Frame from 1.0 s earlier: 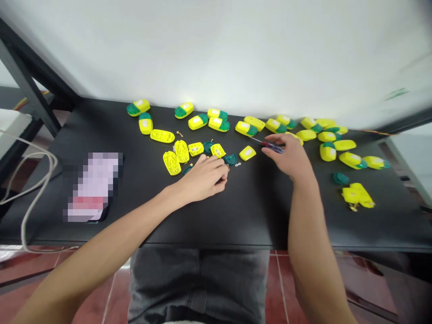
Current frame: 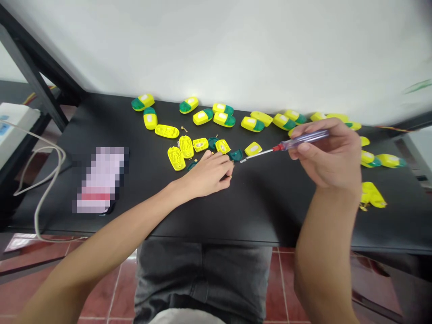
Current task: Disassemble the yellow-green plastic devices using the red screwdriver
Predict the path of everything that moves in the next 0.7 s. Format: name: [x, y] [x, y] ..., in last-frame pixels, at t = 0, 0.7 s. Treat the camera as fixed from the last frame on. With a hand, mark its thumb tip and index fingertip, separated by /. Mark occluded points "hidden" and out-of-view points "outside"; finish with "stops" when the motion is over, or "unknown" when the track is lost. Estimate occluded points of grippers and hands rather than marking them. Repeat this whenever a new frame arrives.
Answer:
red screwdriver with translucent handle: [288, 145] [258, 161]
right hand: [291, 148]/[308, 135] [266, 154]/[260, 152]

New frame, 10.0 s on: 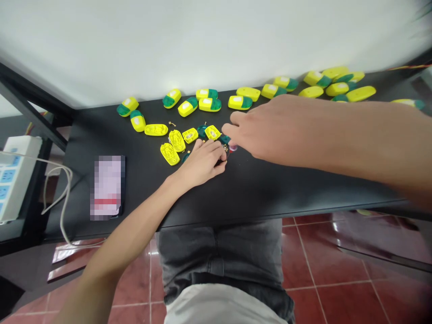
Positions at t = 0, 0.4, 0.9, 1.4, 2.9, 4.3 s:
red screwdriver with translucent handle: [233, 148] [233, 148] [235, 147] [289, 110] [262, 136] [262, 136]
small dark circuit board with metal contacts: hidden hidden hidden [224, 149] [206, 154] [211, 152]
left hand: [225, 162]/[221, 164] [224, 162]/[220, 164] [225, 161]/[220, 164] [223, 161]/[220, 164] [202, 149]/[199, 150] [206, 164]/[205, 166]
right hand: [232, 139]/[246, 143] [232, 136]/[253, 145] [233, 146]/[258, 148] [300, 108]/[299, 108] [209, 160]/[210, 167] [222, 150]/[221, 160]

